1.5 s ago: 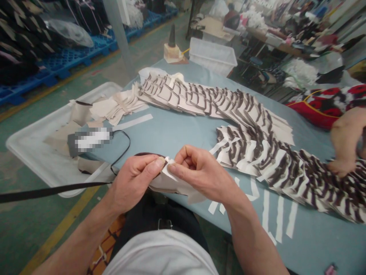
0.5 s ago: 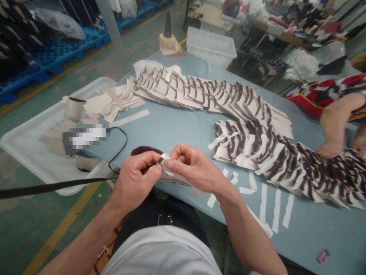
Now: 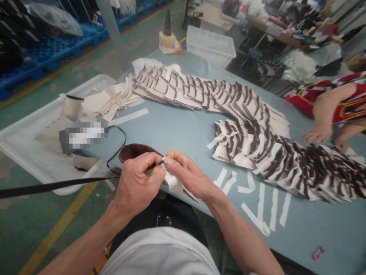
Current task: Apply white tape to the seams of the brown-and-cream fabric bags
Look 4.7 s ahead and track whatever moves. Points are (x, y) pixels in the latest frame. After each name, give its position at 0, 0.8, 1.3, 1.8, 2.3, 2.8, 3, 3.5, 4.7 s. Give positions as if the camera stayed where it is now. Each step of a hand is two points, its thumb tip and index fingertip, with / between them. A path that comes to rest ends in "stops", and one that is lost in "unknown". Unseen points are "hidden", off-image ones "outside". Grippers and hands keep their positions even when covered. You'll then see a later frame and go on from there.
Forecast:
brown-and-cream fabric bag: (156, 170) (154, 191) (166, 215) (166, 214) (176, 221) (179, 222) (166, 227) (174, 214) (179, 220)
white tape strip: (171, 180) (162, 203) (166, 223) (161, 226) (167, 224) (174, 239) (176, 246) (174, 229) (163, 239)
left hand: (157, 166)/(164, 174) (158, 171)/(169, 182) (155, 184)/(164, 184) (153, 185)/(167, 189) (158, 191)/(174, 196) (168, 201)/(161, 210) (177, 205)/(145, 207) (184, 191)/(163, 187) (168, 183)/(135, 207)
right hand: (162, 156)/(168, 167) (165, 166)/(167, 147) (161, 185)/(184, 186) (161, 191)/(174, 193) (172, 193)/(178, 195) (182, 209)/(185, 212) (176, 209)/(180, 204) (176, 192)/(180, 194) (170, 191)/(178, 200)

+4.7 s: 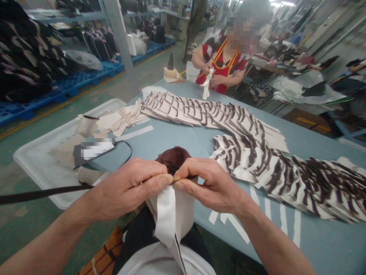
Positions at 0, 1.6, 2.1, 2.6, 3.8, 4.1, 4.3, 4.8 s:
brown-and-cream fabric bag: (178, 205) (82, 118) hidden hidden hidden hidden hidden hidden
white tape strip: (166, 218) (74, 95) hidden hidden hidden hidden hidden hidden
brown-and-cream fabric bag: hidden hidden hidden (222, 153) (222, 153) (222, 153) (220, 155) (207, 155)
left hand: (171, 177)/(146, 194) outside/(7, 110) unknown
right hand: (172, 183)/(178, 191) (173, 140)/(179, 146) (181, 169)/(181, 176) (199, 200)/(201, 199) unknown

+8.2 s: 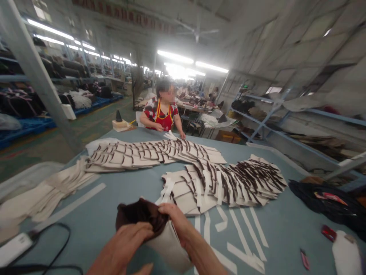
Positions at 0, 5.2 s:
brown-and-cream fabric bag: (157, 233) (163, 245)
left hand: (147, 262)/(156, 234) (154, 220)/(150, 242)
right hand: (158, 210)/(162, 217) (180, 185)/(181, 189)

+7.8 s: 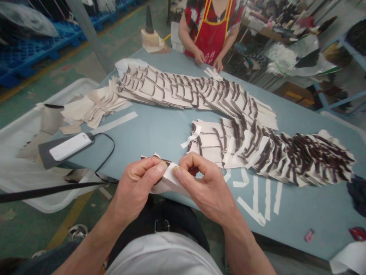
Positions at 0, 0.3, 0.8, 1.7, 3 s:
brown-and-cream fabric bag: (166, 185) (166, 185) (168, 193) (158, 211) (128, 232)
white tape strip: (172, 174) (168, 174) (164, 179) (154, 195) (138, 230)
left hand: (164, 164)/(164, 182) (162, 163)/(160, 182) (158, 166)/(155, 184) (146, 183)/(145, 203) (124, 215)/(130, 216)
right hand: (175, 169)/(184, 180) (172, 170)/(179, 179) (166, 173)/(176, 183) (156, 188)/(168, 196) (125, 198)/(136, 209)

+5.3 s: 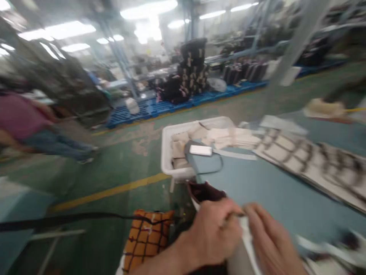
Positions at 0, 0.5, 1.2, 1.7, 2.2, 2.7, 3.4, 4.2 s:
brown-and-cream fabric bag: (220, 222) outside outside outside outside outside outside outside
white tape strip: (249, 246) outside outside outside outside outside outside outside
left hand: (237, 226)/(249, 229) (298, 242)/(294, 261) outside outside outside outside outside outside/(306, 264)
right hand: (233, 209)/(229, 211) (333, 266)/(310, 223) outside outside outside outside outside outside

